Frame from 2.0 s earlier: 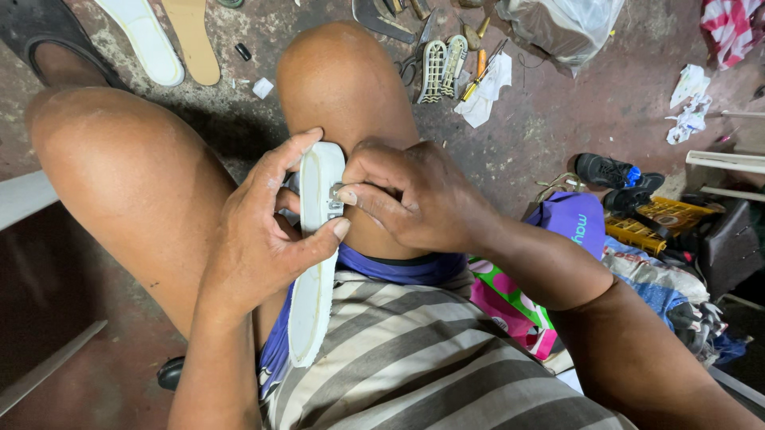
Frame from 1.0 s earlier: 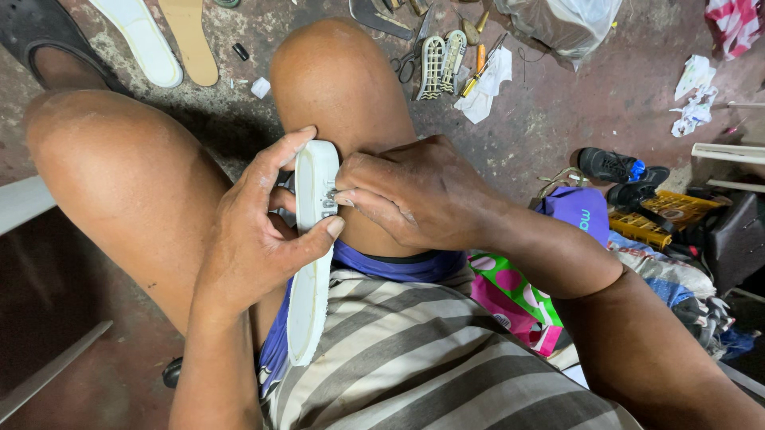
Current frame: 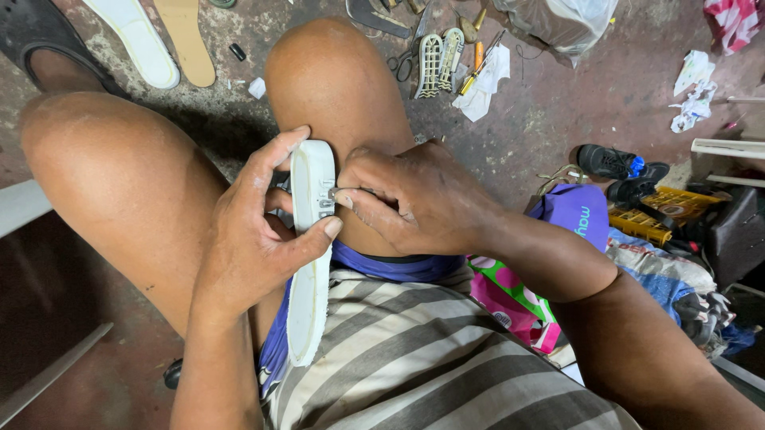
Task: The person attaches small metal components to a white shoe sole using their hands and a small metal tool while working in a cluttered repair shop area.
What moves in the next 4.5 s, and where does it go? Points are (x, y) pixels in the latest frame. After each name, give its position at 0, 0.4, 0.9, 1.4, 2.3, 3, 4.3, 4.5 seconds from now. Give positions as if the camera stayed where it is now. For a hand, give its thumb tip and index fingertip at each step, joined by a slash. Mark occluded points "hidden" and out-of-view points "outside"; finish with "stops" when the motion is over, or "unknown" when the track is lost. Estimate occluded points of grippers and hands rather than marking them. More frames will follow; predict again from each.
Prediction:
white shoe sole: (310, 251) (311, 250) (311, 232) (310, 229) (332, 216) stops
small curved metal tool: (341, 192) (343, 190) (343, 189) (336, 181) (355, 179) (350, 179) stops
left hand: (336, 224)/(300, 133) (336, 223)/(299, 130) (340, 222)/(269, 120) (341, 227)/(258, 123) (351, 220)/(258, 103) (355, 224)/(283, 126) stops
right hand: (345, 201)/(353, 189) (346, 201)/(355, 191) (338, 200)/(342, 183) (331, 192)/(340, 183) (349, 192)/(350, 172) (344, 191)/(348, 180) (345, 193)/(355, 188) (342, 191)/(350, 188)

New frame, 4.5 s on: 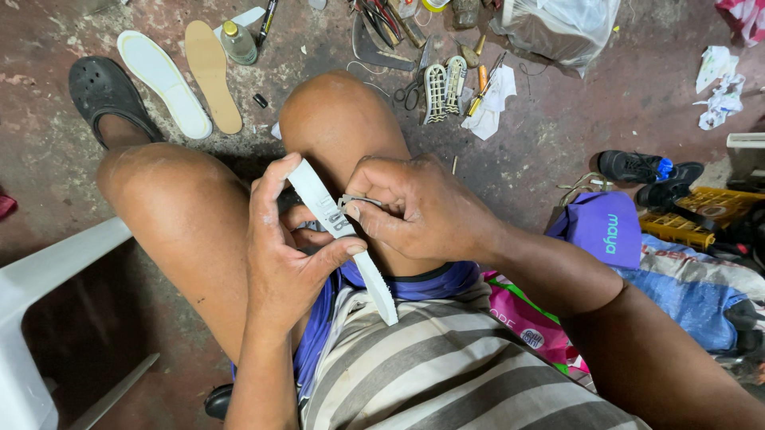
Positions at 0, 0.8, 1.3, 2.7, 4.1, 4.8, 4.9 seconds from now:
white shoe sole: (343, 236) (297, 264) (256, 271) (262, 257) (263, 251) stops
small curved metal tool: (359, 201) (316, 239) (253, 270) (235, 287) stops
left hand: (367, 241)/(297, 160) (332, 283)/(222, 204) (277, 291)/(170, 282) (264, 289)/(189, 296) (258, 286)/(195, 297) stops
right hand: (354, 211)/(362, 208) (315, 253)/(322, 247) (253, 281)/(253, 263) (239, 291)/(250, 285) (239, 295)/(250, 288) stops

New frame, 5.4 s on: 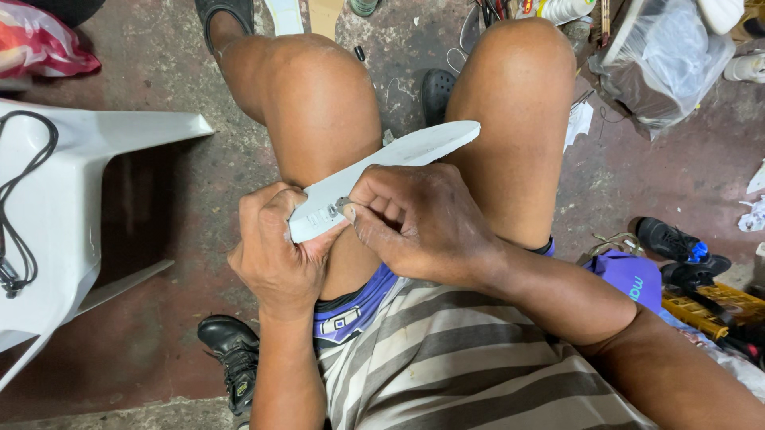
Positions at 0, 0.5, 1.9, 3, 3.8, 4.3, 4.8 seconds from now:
white shoe sole: (377, 176) (373, 161) (385, 142) (430, 122) (435, 89) stops
small curved metal tool: (350, 204) (350, 202) (360, 188) (419, 185) (492, 164) (491, 178) (486, 179)
left hand: (359, 206)/(296, 197) (356, 204)/(292, 196) (365, 191)/(305, 191) (407, 210)/(361, 195) (456, 215)/(407, 131) (454, 217)/(411, 130) (455, 217)/(415, 131)
right hand: (353, 216)/(363, 212) (352, 213)/(365, 209) (363, 194)/(375, 196) (420, 193)/(427, 194) (488, 172)/(494, 164) (479, 184)/(490, 179) (477, 185)/(487, 183)

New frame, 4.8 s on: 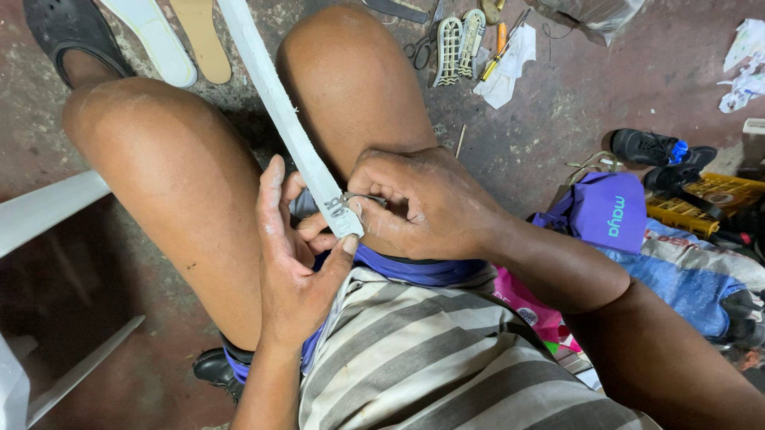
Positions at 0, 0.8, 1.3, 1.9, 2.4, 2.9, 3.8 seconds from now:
white shoe sole: (281, 111) (280, 109) (282, 109) (283, 110) (282, 109) (280, 108) (173, 151)
small curved metal tool: (362, 198) (364, 199) (365, 199) (365, 197) (365, 199) (364, 197) (344, 216)
right hand: (353, 209)/(365, 201) (357, 211)/(368, 202) (359, 210)/(365, 201) (356, 209)/(365, 199) (358, 210)/(369, 200) (358, 211)/(371, 204) (349, 227)/(359, 225)

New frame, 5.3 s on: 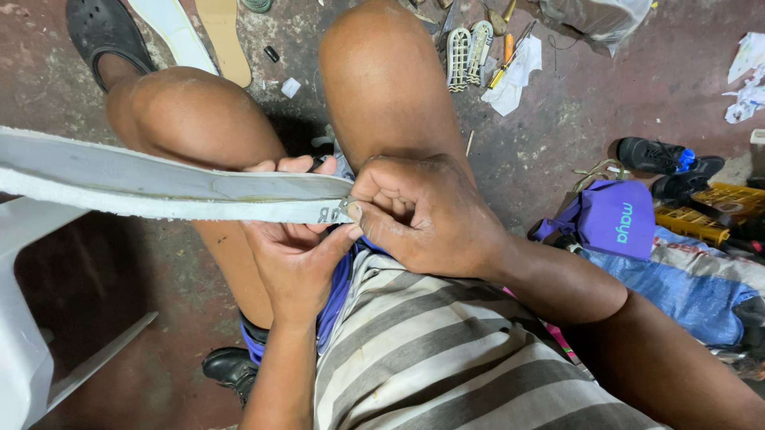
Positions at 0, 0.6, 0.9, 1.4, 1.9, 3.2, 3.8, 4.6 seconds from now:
white shoe sole: (173, 191) (184, 250) (185, 258) (199, 270) (253, 266) (326, 201) (332, 197) (335, 188)
small curved metal tool: (351, 205) (350, 208) (348, 210) (344, 213) (418, 169) (404, 67) (415, 64) (445, 75)
left hand: (358, 227)/(271, 165) (346, 221)/(273, 191) (345, 216)/(275, 196) (339, 213)/(276, 206) (335, 219)/(308, 200) (315, 255)/(290, 227) (310, 254)/(273, 214) (368, 181)/(348, 148)
right hand: (356, 213)/(369, 215) (355, 220)/(365, 222) (350, 218)/(356, 224) (348, 222)/(351, 228) (418, 173)/(418, 176) (405, 80)/(406, 74) (418, 76)/(417, 73) (445, 88)/(447, 79)

